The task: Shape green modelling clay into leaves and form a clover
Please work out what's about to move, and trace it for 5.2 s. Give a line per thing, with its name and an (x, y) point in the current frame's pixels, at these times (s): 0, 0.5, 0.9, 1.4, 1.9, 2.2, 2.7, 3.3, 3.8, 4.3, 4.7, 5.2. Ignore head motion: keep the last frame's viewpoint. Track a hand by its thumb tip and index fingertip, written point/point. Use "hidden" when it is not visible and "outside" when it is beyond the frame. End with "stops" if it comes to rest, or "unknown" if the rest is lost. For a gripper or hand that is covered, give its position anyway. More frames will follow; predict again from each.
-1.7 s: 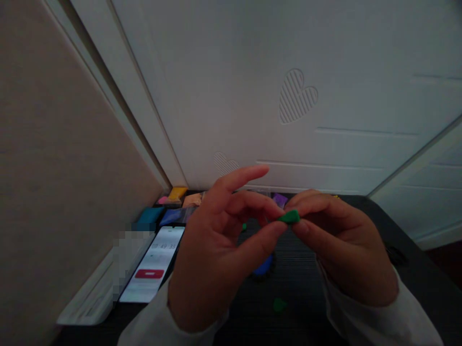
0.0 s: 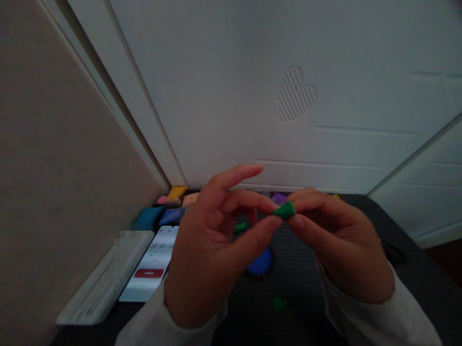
left hand: (277, 223)/(262, 168) (278, 225)/(263, 169) (279, 226)/(264, 169) (279, 227)/(264, 169) (282, 224)/(265, 167) (284, 226)/(267, 169) (284, 230)/(268, 171) (282, 230)/(272, 171) (286, 230)/(270, 171) (283, 233)/(273, 175) (284, 234)/(272, 172) (286, 233)/(271, 170)
right hand: (291, 223)/(286, 212) (291, 225)/(289, 212) (290, 224)/(289, 215) (292, 225)/(291, 216) (295, 220)/(295, 213) (294, 219)/(294, 211) (293, 221)/(291, 212) (293, 219)/(288, 209) (298, 218)/(297, 209) (299, 215)/(297, 209) (295, 216)/(292, 207) (299, 212)/(295, 208)

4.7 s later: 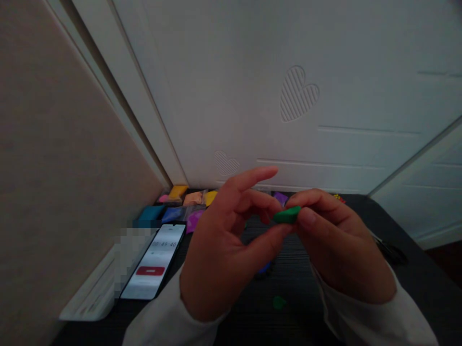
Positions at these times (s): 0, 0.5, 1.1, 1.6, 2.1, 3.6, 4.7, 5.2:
green clay leaf: (287, 215) (291, 215) (290, 209) (276, 206) (274, 206) (266, 209) (277, 205) (278, 203)
left hand: (288, 233)/(276, 172) (290, 232)/(275, 169) (279, 207)/(268, 169) (279, 211)/(262, 170) (274, 208)/(256, 169) (281, 218)/(265, 173) (273, 209)/(256, 169) (269, 203)/(253, 168)
right hand: (299, 216)/(296, 206) (303, 212)/(299, 208) (303, 218)/(301, 201) (287, 225)/(285, 206) (286, 224)/(281, 207) (285, 227)/(279, 211) (289, 221)/(286, 206) (289, 221)/(288, 206)

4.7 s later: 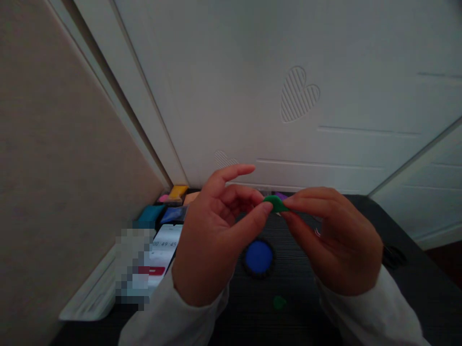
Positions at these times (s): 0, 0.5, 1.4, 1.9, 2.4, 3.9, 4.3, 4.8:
green clay leaf: (276, 204) (277, 202) (261, 203) (269, 217) (277, 215) (265, 196) stops
green clay leaf: (279, 303) (279, 303) (279, 303) (281, 310) (314, 259) (288, 193) stops
left hand: (272, 208)/(255, 168) (268, 202)/(252, 167) (261, 196)/(251, 170) (275, 219)/(270, 193) (284, 225)/(286, 205) (274, 209)/(266, 182) (273, 209)/(266, 179) (272, 208)/(264, 178)
right hand: (288, 220)/(285, 205) (288, 220)/(287, 204) (297, 253)/(287, 239) (285, 306)/(276, 294) (305, 260)/(301, 245) (287, 205)/(294, 189) (284, 208)/(292, 190) (283, 207)/(292, 190)

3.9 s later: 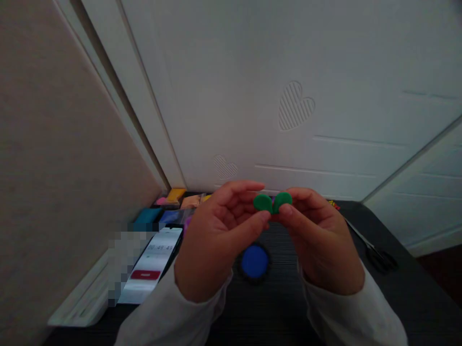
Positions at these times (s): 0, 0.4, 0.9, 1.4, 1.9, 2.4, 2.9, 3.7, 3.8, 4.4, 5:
green clay leaf: (263, 202) (262, 202) (262, 201) (261, 203) (261, 202) (257, 197) (250, 228) (248, 241) (248, 242) (248, 246) (249, 247)
green clay leaf: (282, 201) (282, 202) (281, 201) (282, 205) (281, 203) (271, 197) (258, 226) (254, 239) (254, 241) (254, 244) (255, 246)
left hand: (271, 215)/(264, 189) (269, 214)/(263, 186) (269, 213)/(262, 185) (268, 214)/(260, 185) (267, 215)/(260, 186) (263, 204)/(258, 185) (252, 227)/(248, 225) (249, 241)/(246, 239) (249, 243)/(246, 240) (250, 246)/(246, 243) (251, 247)/(247, 244)
right hand: (283, 211)/(289, 196) (280, 214)/(287, 197) (279, 213)/(287, 197) (278, 215)/(286, 196) (279, 213)/(285, 197) (270, 206)/(272, 189) (258, 224)/(256, 220) (255, 237)/(253, 233) (255, 239)/(254, 235) (256, 242)/(254, 239) (255, 243)/(253, 240)

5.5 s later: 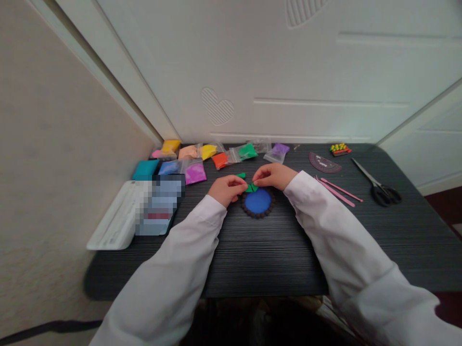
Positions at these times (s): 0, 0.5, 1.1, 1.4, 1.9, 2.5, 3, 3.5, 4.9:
green clay leaf: (249, 188) (250, 183) (254, 189) (256, 190) (256, 189) (255, 189) (256, 190) (256, 190) (257, 194)
green clay leaf: (254, 187) (264, 180) (268, 187) (266, 189) (265, 188) (267, 189) (267, 189) (267, 190) (257, 184)
left hand: (250, 187)/(246, 186) (252, 184)/(247, 177) (260, 195)/(256, 187) (261, 195)/(257, 187) (260, 196)/(258, 187) (260, 195)/(257, 186) (261, 196)/(258, 186) (262, 197)/(258, 187) (259, 190)/(258, 185)
right hand: (255, 185)/(254, 183) (264, 176)/(267, 173) (267, 194)/(268, 180) (265, 195)/(268, 181) (265, 196)/(267, 181) (265, 197)/(267, 183) (265, 196)/(267, 184) (264, 198)/(266, 185) (265, 195)/(262, 189)

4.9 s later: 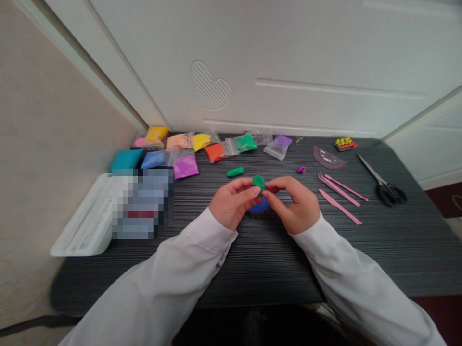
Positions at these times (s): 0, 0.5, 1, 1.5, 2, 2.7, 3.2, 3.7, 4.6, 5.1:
green clay leaf: (258, 193) (258, 194) (258, 195) (259, 195) (259, 189) (252, 184) (256, 187) (256, 188) (258, 183) (259, 184)
green clay leaf: (258, 182) (257, 182) (257, 183) (260, 182) (261, 184) (262, 180) (267, 183) stops

